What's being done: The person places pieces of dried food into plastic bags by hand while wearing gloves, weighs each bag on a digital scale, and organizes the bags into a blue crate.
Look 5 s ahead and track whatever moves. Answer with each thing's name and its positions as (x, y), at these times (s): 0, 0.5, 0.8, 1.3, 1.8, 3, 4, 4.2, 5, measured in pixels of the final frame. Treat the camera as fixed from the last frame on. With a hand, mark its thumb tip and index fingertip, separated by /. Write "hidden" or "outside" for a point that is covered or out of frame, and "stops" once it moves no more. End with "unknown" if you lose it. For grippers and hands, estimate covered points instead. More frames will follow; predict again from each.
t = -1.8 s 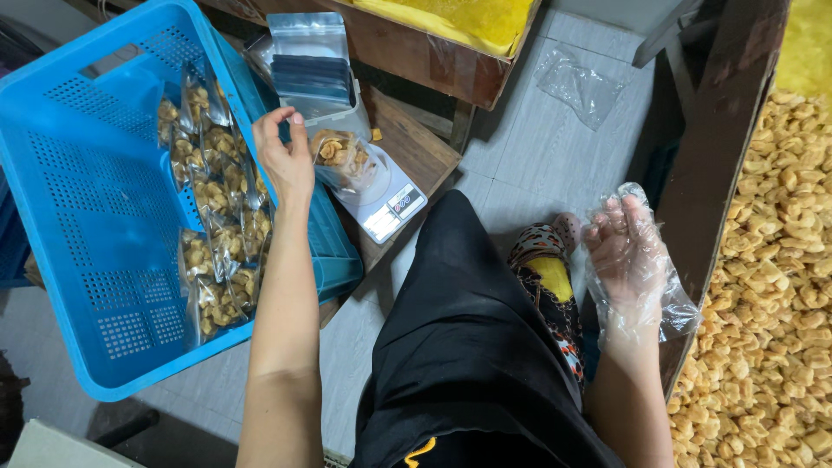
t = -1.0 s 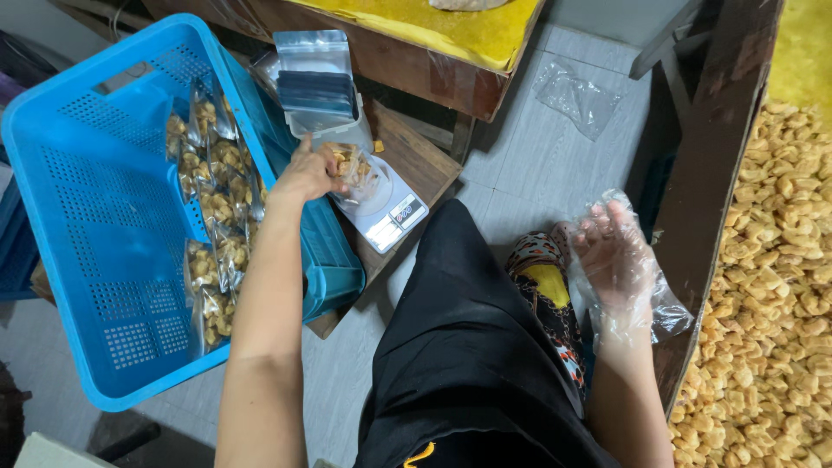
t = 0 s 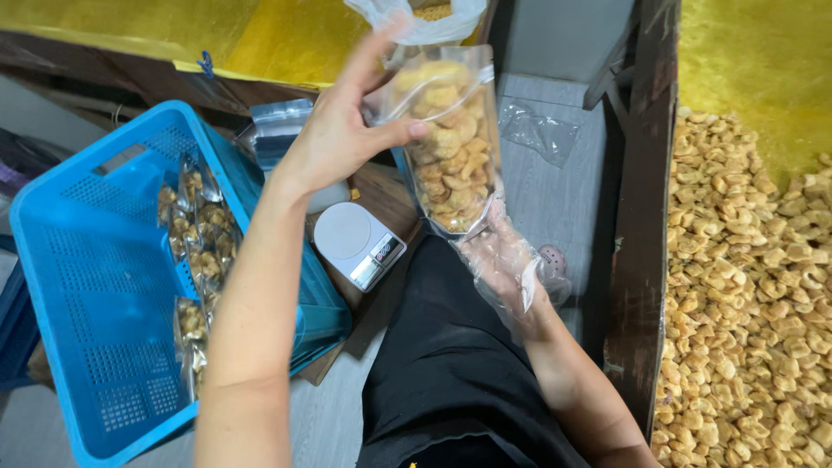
filled clear zip pouch of dried food: (449, 143) (524, 134) (587, 164) (733, 244) (725, 271) (712, 267) (717, 270) (723, 273) (734, 248)
left hand: (413, 135)/(374, 60) (536, 198)/(478, 91) (586, 210)/(552, 100) (716, 285)/(710, 181) (709, 306)/(714, 212) (698, 303)/(705, 211) (701, 304)/(711, 215) (704, 308)/(717, 218) (721, 291)/(734, 190)
right hand: (497, 203)/(472, 188) (548, 211)/(524, 198) (610, 239)/(597, 227) (758, 339)/(743, 344) (781, 340)/(775, 331) outside/(824, 315) (713, 377)/(709, 357) (774, 357)/(772, 351) outside

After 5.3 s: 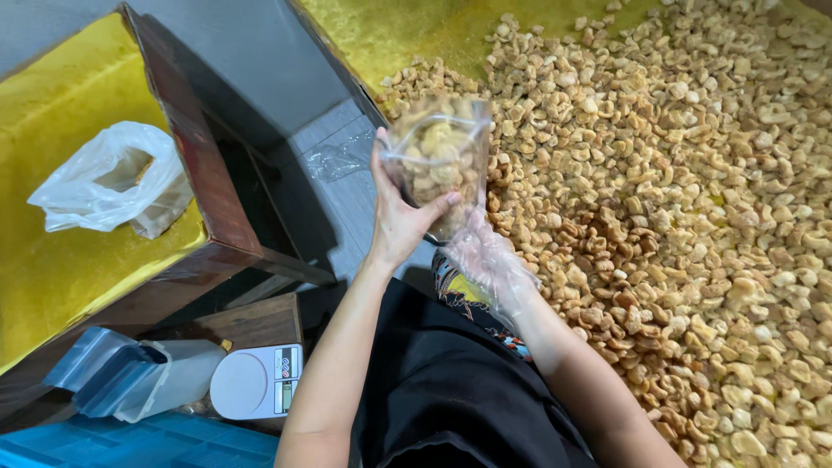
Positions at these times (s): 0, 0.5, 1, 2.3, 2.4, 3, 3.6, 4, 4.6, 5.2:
filled clear zip pouch of dried food: (442, 162) (435, 190) (400, 201) (401, 364) (398, 369) (367, 387) (350, 401) (317, 433) outside outside
left hand: (457, 196)/(374, 130) (429, 177)/(397, 176) (385, 172)/(380, 169) (370, 309)/(353, 317) (362, 314)/(346, 320) (326, 311)/(320, 307) (271, 408)/(261, 406) (241, 410)/(236, 376) outside outside
right hand: (475, 214)/(453, 214) (467, 215)/(443, 202) (448, 234)/(427, 219) (373, 307)/(370, 296) (368, 306)/(362, 295) (337, 311)/(331, 308) (323, 323)/(322, 318) (278, 364)/(274, 365) outside outside

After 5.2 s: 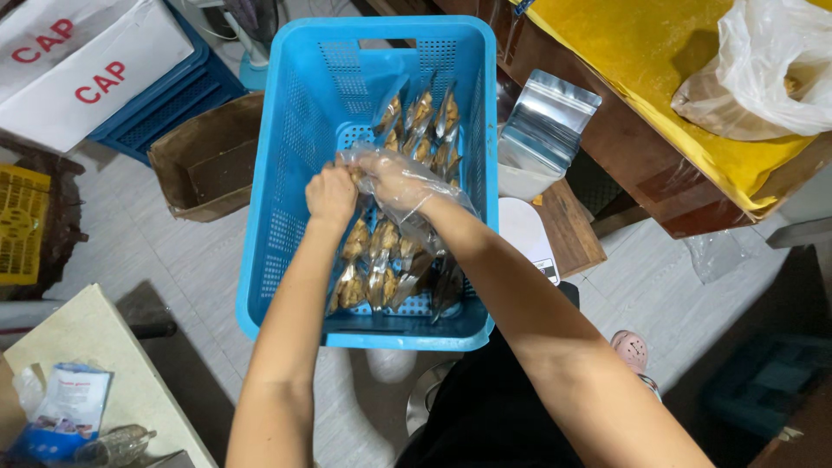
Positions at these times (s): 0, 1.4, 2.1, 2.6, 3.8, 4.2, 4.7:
silver-backed clear zip pouch: hidden (511, 162) (490, 159) outside outside outside outside
left hand: (348, 170)/(339, 157) (523, 151)/(497, 151) (492, 160)/(491, 156) outside outside outside outside
right hand: (360, 179)/(344, 158) (720, 243)/(722, 222) (747, 290)/(735, 265) outside outside outside outside

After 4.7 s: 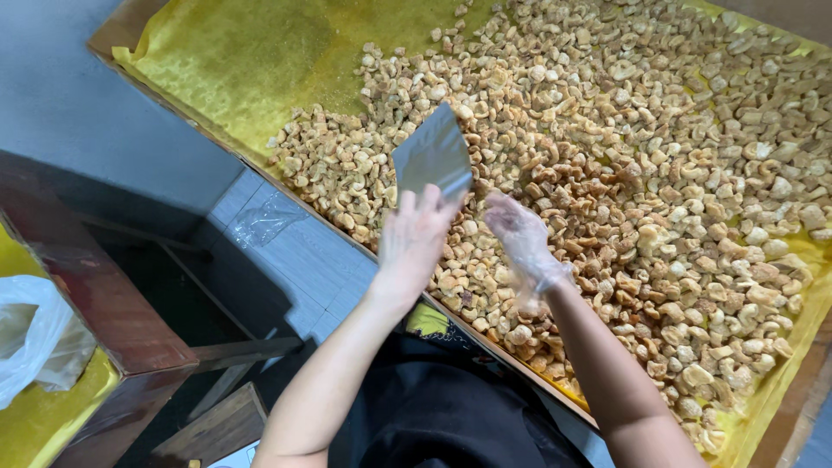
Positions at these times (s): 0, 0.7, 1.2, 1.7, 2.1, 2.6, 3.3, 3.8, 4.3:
silver-backed clear zip pouch: (433, 159) (454, 226) (452, 217) (453, 219) (440, 231) (454, 199) (477, 215) (470, 234) (464, 244)
left hand: (429, 219)/(452, 194) (476, 255)/(472, 250) (468, 257)/(477, 248) (466, 257)/(477, 245) (465, 257)/(484, 233) (448, 251)/(437, 209) (437, 229)/(415, 202) (397, 231)/(396, 218) (407, 226)/(406, 225)
right hand: (486, 218)/(484, 199) (479, 244)/(472, 250) (476, 249)/(469, 257) (479, 251)/(472, 255) (482, 226)/(483, 217) (472, 237)/(473, 239) (492, 237)/(502, 201) (531, 251)/(537, 232) (514, 263)/(516, 244)

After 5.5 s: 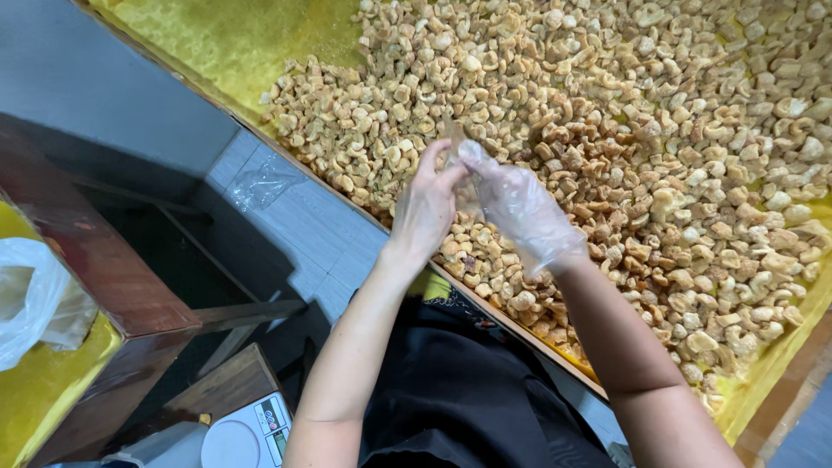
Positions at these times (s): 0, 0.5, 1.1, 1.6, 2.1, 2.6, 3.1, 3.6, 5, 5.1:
silver-backed clear zip pouch: (462, 175) (419, 176) (401, 174) (401, 177) (484, 182) (484, 178) (478, 192) (445, 184) (477, 183) (479, 186)
handful of dried food pieces: hidden hidden (469, 241) (474, 224) (505, 159) (488, 171) hidden hidden hidden hidden
handful of dried food pieces: hidden hidden hidden hidden hidden hidden hidden (520, 220) (498, 157) (491, 153)
left hand: (452, 188)/(466, 179) (393, 193)/(403, 152) (379, 191)/(385, 151) (382, 200)/(386, 154) (475, 201)/(469, 156) (481, 203)/(475, 159) (457, 204)/(454, 157) (425, 196)/(420, 151) (466, 210)/(459, 154) (468, 210)/(461, 152)
right hand: (471, 204)/(468, 170) (472, 280)/(427, 247) (461, 261)/(433, 235) (473, 240)/(449, 210) (531, 133)/(521, 111) (494, 121)/(476, 117) (546, 132)/(528, 117) (473, 251)/(494, 197) (501, 127)/(516, 80) (498, 122)/(517, 79)

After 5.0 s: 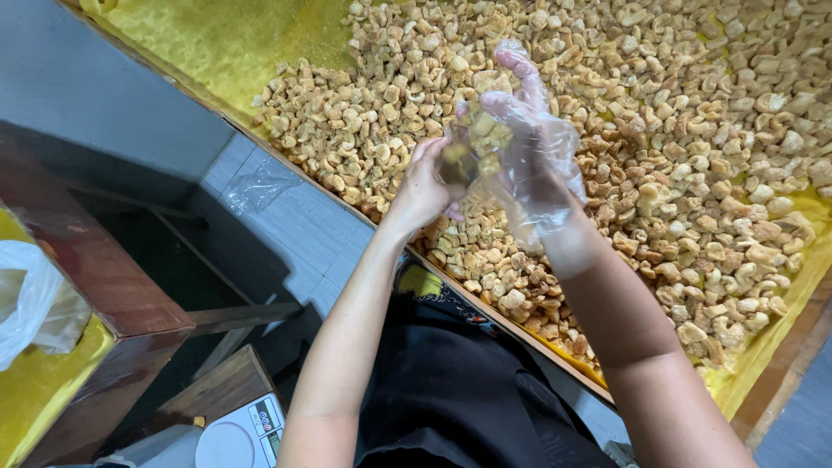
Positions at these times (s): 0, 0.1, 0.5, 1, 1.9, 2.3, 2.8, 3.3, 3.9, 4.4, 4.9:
silver-backed clear zip pouch: (465, 166) (468, 170) (472, 172) (471, 172) (436, 167) (437, 164) (471, 176) (472, 178) (460, 177) (457, 176) (469, 182)
handful of dried food pieces: (485, 137) (478, 133) (475, 154) hidden hidden hidden hidden hidden hidden hidden hidden
handful of dried food pieces: hidden hidden hidden hidden (478, 247) (495, 223) (481, 133) (474, 152) hidden hidden hidden
left hand: (455, 194)/(447, 139) (457, 193)/(450, 137) (470, 190)/(457, 135) (459, 186)/(450, 131) (422, 183)/(418, 137) (423, 185)/(422, 133) (458, 192)/(458, 141) (455, 187)/(457, 142) (441, 184)/(448, 143) (438, 190)/(444, 146) (448, 190)/(456, 148)
right hand: (486, 105)/(500, 60) (484, 101)/(502, 60) (488, 94)/(506, 65) (487, 99)/(467, 109) (467, 268)/(452, 233) (478, 232)/(472, 219) (463, 141)/(460, 108) (458, 112)/(464, 101) (528, 198)/(520, 197) (508, 244)/(496, 238) (464, 163)/(454, 133)

